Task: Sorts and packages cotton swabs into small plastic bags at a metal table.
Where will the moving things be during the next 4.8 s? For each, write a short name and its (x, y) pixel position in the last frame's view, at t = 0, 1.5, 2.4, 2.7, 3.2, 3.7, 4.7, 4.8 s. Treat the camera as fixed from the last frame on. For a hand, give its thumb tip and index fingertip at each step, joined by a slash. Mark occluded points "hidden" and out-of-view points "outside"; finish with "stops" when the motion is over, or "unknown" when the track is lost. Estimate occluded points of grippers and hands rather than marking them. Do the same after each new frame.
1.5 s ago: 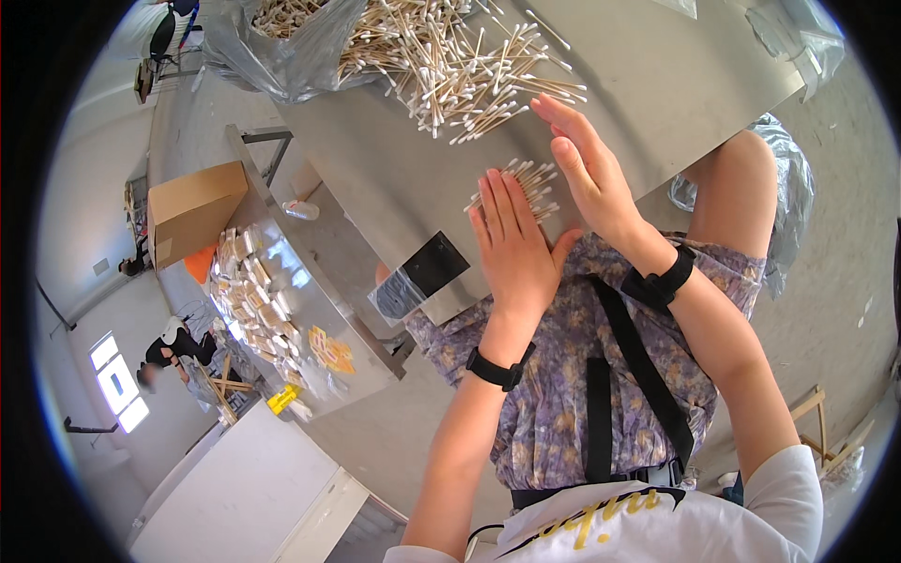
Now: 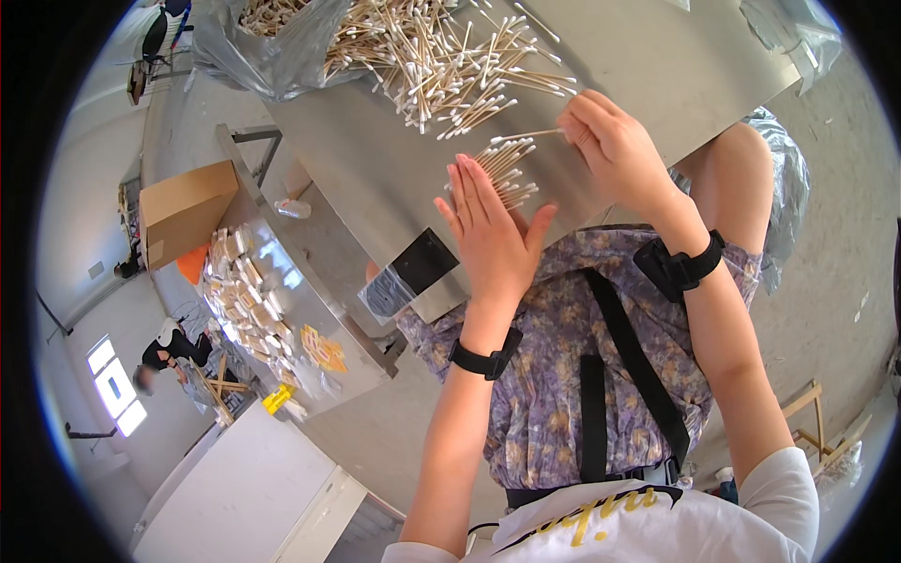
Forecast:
row of cotton swabs: (498, 175) (492, 180) (492, 180) (501, 188) (503, 191) (504, 193) (513, 203) (514, 204)
left hand: (552, 206)/(467, 160) (421, 216)/(392, 191) (426, 196)/(405, 163) (515, 202)/(444, 164) unknown
right hand: (559, 136)/(564, 128) (523, 166)/(530, 144) (522, 117)/(487, 99) (545, 112)/(510, 94) (522, 189)/(522, 180) (537, 200)/(530, 183) (530, 150)/(526, 141) (521, 155)/(519, 145)

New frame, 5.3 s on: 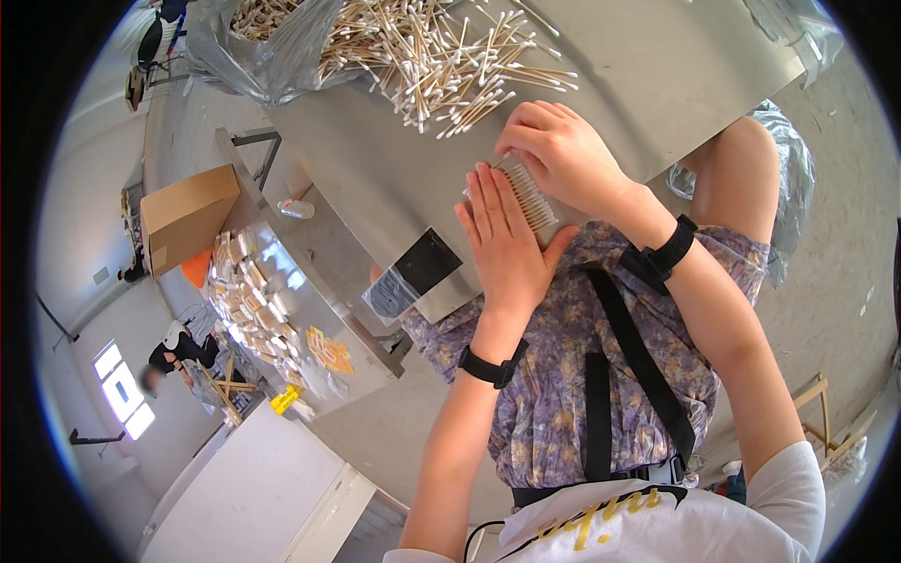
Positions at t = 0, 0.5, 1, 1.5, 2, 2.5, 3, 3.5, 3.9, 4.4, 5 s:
row of cotton swabs: (518, 197) (503, 188) (491, 176) (493, 177) hidden hidden hidden hidden hidden (499, 177) (505, 190)
small bunch of cotton swabs: hidden hidden hidden hidden hidden hidden hidden hidden hidden (483, 153) (473, 125)
left hand: (575, 229)/(491, 173) (566, 221)/(476, 168) (555, 201)/(463, 156) (553, 196)/(466, 155) unknown
right hand: (516, 153)/(508, 149) (537, 127)/(528, 119) (543, 160)/(533, 163) (544, 176)/(543, 185) (546, 167)/(540, 175) (544, 163)/(536, 169) (540, 161)/(529, 160) (533, 154)/(522, 152) (534, 156)/(522, 153) (530, 152)/(514, 150) (499, 125)/(497, 119)

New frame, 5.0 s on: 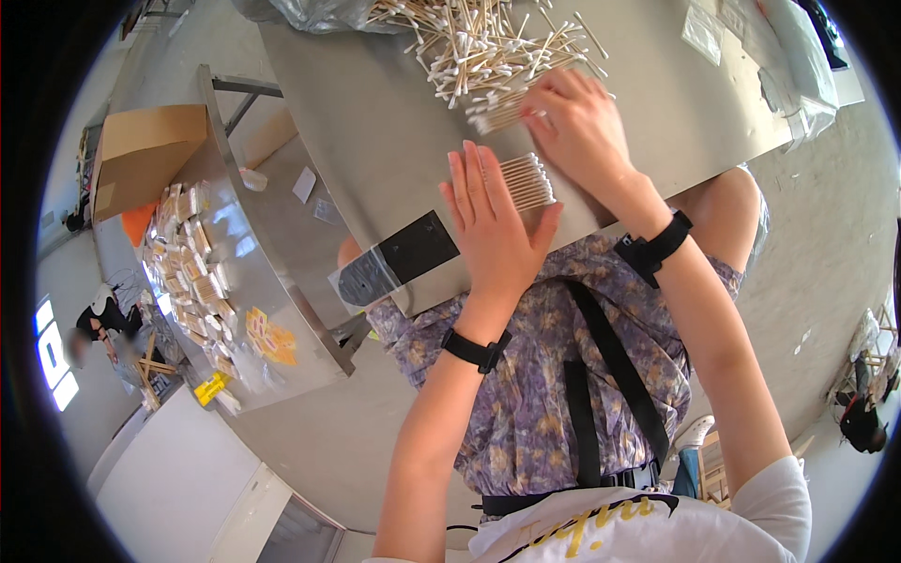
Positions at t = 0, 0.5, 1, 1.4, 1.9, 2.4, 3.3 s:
row of cotton swabs: (518, 184) (518, 188) (510, 200) (472, 215) (464, 221) (423, 243) (393, 265)
small bunch of cotton swabs: (503, 113) (520, 106) stops
left hand: (558, 203)/(483, 149) (436, 194)/(422, 155) (429, 224)/(417, 177) (409, 238)/(395, 193) (392, 231)/(383, 193) (409, 289)/(370, 246) (416, 273)/(382, 235)
right hand: (526, 121)/(526, 113) (568, 121)/(543, 99) (502, 144)/(488, 103) (460, 175)/(438, 133) (444, 189)/(425, 151) (403, 212)/(380, 179) (390, 229)/(354, 195)

